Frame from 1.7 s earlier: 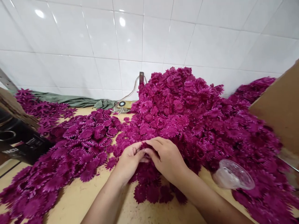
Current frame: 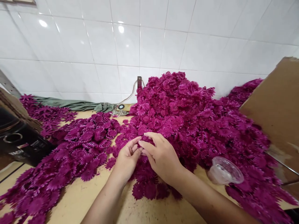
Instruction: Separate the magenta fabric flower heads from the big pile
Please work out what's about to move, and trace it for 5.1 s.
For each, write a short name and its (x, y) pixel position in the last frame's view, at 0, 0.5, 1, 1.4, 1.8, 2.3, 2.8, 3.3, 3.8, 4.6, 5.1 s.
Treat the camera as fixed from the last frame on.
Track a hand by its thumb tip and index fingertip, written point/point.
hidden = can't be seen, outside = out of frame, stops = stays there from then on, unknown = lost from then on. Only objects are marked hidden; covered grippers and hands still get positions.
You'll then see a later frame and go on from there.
stack of magenta fabric flower heads: (143, 146) (145, 153) (145, 150) (145, 149) (145, 149) (145, 148) (140, 147) (132, 154) (139, 148) (133, 140) (150, 149)
magenta fabric flower head: hidden (178, 115) (148, 147) hidden hidden hidden hidden hidden hidden hidden hidden
left hand: (148, 148)/(143, 137) (147, 152)/(145, 142) (146, 144)/(141, 154) (146, 147)/(143, 155) (144, 149)/(142, 156) (144, 148)/(142, 155) (138, 146)/(138, 153) (131, 153)/(128, 163) (138, 140)/(135, 148) (137, 136)/(138, 133) (154, 147)/(155, 146)
right hand: (146, 147)/(140, 143) (180, 113)/(177, 112) (143, 150)/(143, 148) (147, 144)/(148, 149) (147, 143)/(146, 145) (150, 137)/(150, 140) (147, 130)/(146, 133) (137, 145)/(139, 149) (140, 153)/(146, 166) (161, 140)/(160, 141) (153, 140)/(158, 151)

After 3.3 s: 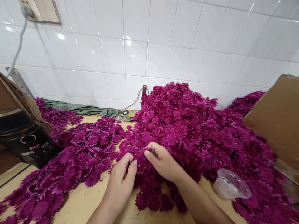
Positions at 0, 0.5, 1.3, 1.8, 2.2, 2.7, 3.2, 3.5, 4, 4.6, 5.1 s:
stack of magenta fabric flower heads: (138, 160) (145, 154) (140, 146) (156, 156) (125, 134) (153, 153) (147, 149) (158, 154) (151, 150) (154, 155) (152, 155)
left hand: (137, 159)/(134, 169) (144, 146)/(141, 154) (145, 142)/(144, 139) (160, 154)/(161, 154) (131, 131)/(127, 133) (155, 151)/(153, 150) (151, 149)/(150, 146) (160, 153)/(157, 155) (153, 148)/(151, 143) (161, 155)/(160, 155) (157, 154)/(148, 162)
right hand: (144, 152)/(146, 155) (147, 159)/(152, 173) (167, 147)/(165, 148) (159, 147)/(163, 158) (160, 159)/(164, 166) (159, 150)/(163, 157) (165, 145)/(171, 156) (160, 147)/(165, 159) (173, 139)/(176, 131) (156, 147)/(155, 152) (152, 154)/(153, 152)

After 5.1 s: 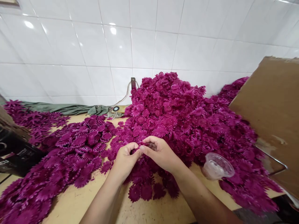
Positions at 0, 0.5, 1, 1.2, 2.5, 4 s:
left hand: (146, 148)/(137, 156) (146, 147)/(142, 155) (143, 143)/(133, 153) (143, 142)/(139, 155) (145, 144)/(141, 136) (140, 141)/(142, 156)
right hand: (140, 148)/(141, 146) (151, 136)/(152, 142) (153, 138)/(151, 132) (141, 145)/(141, 149) (145, 147)/(141, 144) (144, 145)/(142, 141)

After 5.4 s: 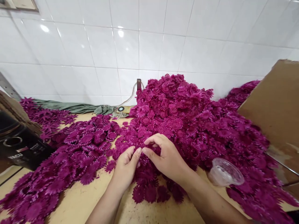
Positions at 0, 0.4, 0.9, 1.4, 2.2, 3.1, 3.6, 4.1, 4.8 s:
stack of magenta fabric flower heads: (144, 153) (144, 154) (144, 153) (143, 158) (143, 156) (142, 158) (133, 161) (143, 159) (140, 151)
left hand: (145, 148)/(138, 160) (146, 152)/(139, 163) (144, 148)/(137, 160) (148, 159)/(140, 168) (146, 154)/(142, 162) (143, 152)/(140, 162) (137, 159)/(128, 170) (145, 155)/(142, 165) (142, 148)/(141, 155)
right hand: (144, 149)/(145, 147) (157, 133)/(156, 136) (142, 149)/(142, 150) (159, 132)/(157, 136) (147, 148)/(146, 153) (144, 156)/(141, 158) (179, 123)/(180, 115) (146, 154)/(143, 157) (146, 131)/(145, 136)

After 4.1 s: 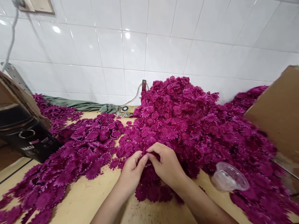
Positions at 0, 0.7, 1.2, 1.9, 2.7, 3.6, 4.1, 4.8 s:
stack of magenta fabric flower heads: (147, 158) (145, 150) (137, 162) (144, 149) (147, 148) (150, 149) (137, 144) (144, 147)
magenta fabric flower head: hidden hidden (156, 124) (152, 139) (150, 144) hidden hidden hidden
magenta fabric flower head: hidden hidden hidden hidden hidden hidden (172, 132) (161, 135)
left hand: (150, 154)/(146, 163) (147, 146)/(145, 153) (139, 161)/(140, 164) (145, 148)/(147, 140) (150, 147)/(151, 143) (155, 148)/(155, 149) (141, 143)/(136, 143) (149, 143)/(142, 149)
right hand: (150, 153)/(147, 156) (150, 131)/(150, 135) (160, 123)/(163, 124) (154, 138)/(157, 137) (149, 141)/(152, 140) (154, 139)/(156, 138) (169, 135)/(171, 129) (159, 137)/(160, 129)

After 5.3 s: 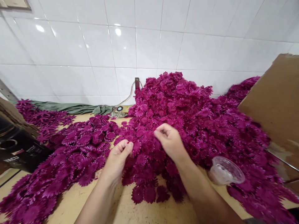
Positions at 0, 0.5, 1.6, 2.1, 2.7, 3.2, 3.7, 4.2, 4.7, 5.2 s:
stack of magenta fabric flower heads: (133, 146) (136, 146) (137, 151) (140, 152) (139, 151) (137, 151) (133, 152) (137, 153) (126, 154) (136, 154)
magenta fabric flower head: hidden hidden hidden hidden hidden hidden (161, 117) (140, 150) hidden hidden
magenta fabric flower head: hidden hidden hidden hidden hidden hidden hidden hidden (170, 118) (140, 151)
left hand: (135, 143)/(128, 153) (141, 147)/(136, 130) (139, 142)/(135, 153) (143, 151)/(136, 160) (138, 147)/(129, 160) (138, 147)/(132, 157) (135, 153)/(133, 155) (138, 147)/(133, 159) (130, 156)/(128, 159) (136, 148)/(133, 160)
right hand: (155, 132)/(157, 135) (141, 141)/(139, 139) (138, 150)/(137, 149) (158, 125)/(158, 126) (136, 153)/(138, 150) (146, 132)/(144, 135) (163, 124)/(164, 115) (140, 151)/(140, 153) (168, 118)/(170, 115) (133, 158)/(134, 155)

